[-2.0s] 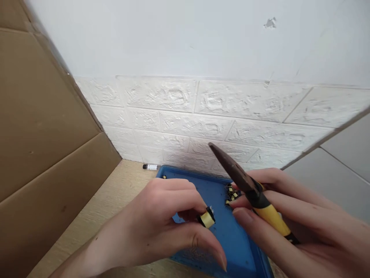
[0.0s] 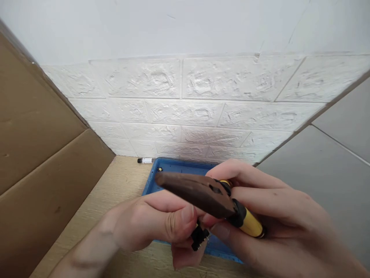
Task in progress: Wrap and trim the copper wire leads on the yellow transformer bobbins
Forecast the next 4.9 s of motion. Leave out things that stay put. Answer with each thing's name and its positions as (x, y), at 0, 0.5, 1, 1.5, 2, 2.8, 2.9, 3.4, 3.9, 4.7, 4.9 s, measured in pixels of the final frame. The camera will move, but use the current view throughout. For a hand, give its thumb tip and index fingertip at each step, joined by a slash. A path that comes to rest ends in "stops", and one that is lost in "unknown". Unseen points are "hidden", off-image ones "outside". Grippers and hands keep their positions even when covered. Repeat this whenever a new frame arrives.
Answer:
long-nose pliers with yellow and black handles: (228, 208) (222, 178) (232, 173) (242, 165) (230, 170) (225, 178) (224, 180) (229, 182) (235, 177) (236, 165) (233, 176)
yellow and black transformer bobbin: (198, 236) (192, 199) (186, 187) (193, 188) (203, 190) (205, 199) (204, 204) (201, 197) (203, 196) (205, 203) (207, 209)
left hand: (221, 212)/(180, 245) (201, 173)/(167, 212) (197, 157)/(167, 203) (202, 165)/(174, 209) (214, 177)/(193, 225) (229, 200)/(196, 224) (228, 217)/(201, 234) (218, 207)/(216, 232) (233, 212)/(220, 223) (218, 200)/(194, 225) (213, 214)/(197, 223)
right hand: (204, 212)/(204, 232) (206, 189)/(208, 211) (213, 178)/(210, 198) (211, 182)/(213, 189) (212, 181)/(213, 199) (212, 185)/(213, 200) (217, 189)/(213, 205) (195, 191)/(196, 188) (214, 182)/(212, 196) (218, 185)/(215, 201) (215, 190)/(214, 215)

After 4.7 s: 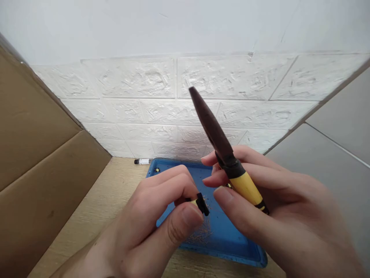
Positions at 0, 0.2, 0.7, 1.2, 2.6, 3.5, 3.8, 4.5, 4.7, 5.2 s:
long-nose pliers with yellow and black handles: (230, 164) (227, 175) (223, 175) (222, 178) (217, 179) (217, 183) (215, 185) (231, 168) (232, 168) (233, 169)
yellow and black transformer bobbin: (199, 204) (201, 209) (202, 213) (202, 217) (204, 221) (207, 224) (205, 227) (194, 201) (199, 204) (200, 214)
left hand: (211, 200)/(188, 226) (206, 215)/(191, 224) (206, 227)/(193, 231) (210, 231)/(201, 230) (218, 223)/(204, 226) (224, 224)/(225, 228) (221, 236)/(210, 233) (191, 206)/(192, 217) (197, 203)/(199, 215) (208, 225)/(202, 228)
right hand: (213, 185)/(208, 201) (210, 190)/(208, 215) (203, 194)/(204, 211) (210, 200)/(197, 215) (203, 205)/(219, 228) (210, 210)/(216, 234) (200, 207)/(200, 210) (193, 192)/(198, 185) (192, 196)/(196, 187) (212, 192)/(213, 223)

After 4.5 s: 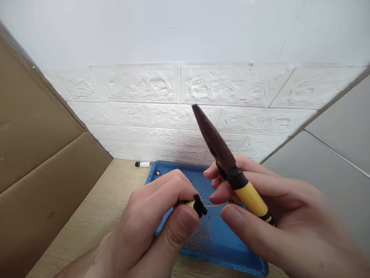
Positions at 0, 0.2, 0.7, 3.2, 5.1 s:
yellow and black transformer bobbin: (197, 205) (201, 209) (203, 218) (136, 181) (135, 192)
left hand: (195, 210)/(194, 222) (200, 207)/(201, 219) (211, 229)/(203, 233) (142, 160)/(133, 207) unknown
right hand: (196, 197)/(201, 190) (194, 200)/(199, 192) (214, 197)/(215, 227) unknown

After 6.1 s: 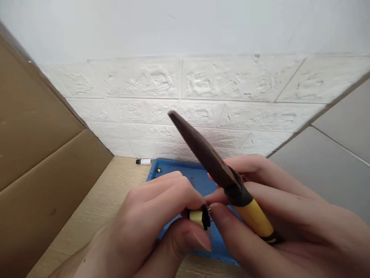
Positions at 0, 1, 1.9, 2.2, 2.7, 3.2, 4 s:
long-nose pliers with yellow and black handles: hidden (238, 190) (242, 192) (242, 191) (249, 188) (255, 186) (248, 187)
yellow and black transformer bobbin: (199, 217) (205, 220) (204, 222) (204, 220) (207, 218) stops
left hand: (216, 235)/(202, 227) (232, 256)/(206, 236) (213, 240)/(207, 236) (223, 248)/(213, 233) (231, 233)/(213, 224) (204, 234)/(213, 213) unknown

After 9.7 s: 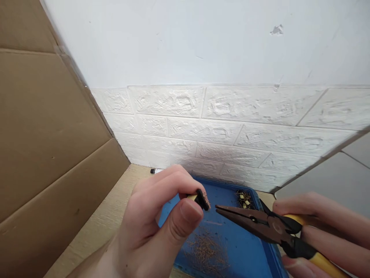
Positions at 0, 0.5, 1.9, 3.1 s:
long-nose pliers with yellow and black handles: hidden (289, 206) (287, 214) (302, 189)
yellow and black transformer bobbin: (199, 199) (221, 227) (229, 222) hidden

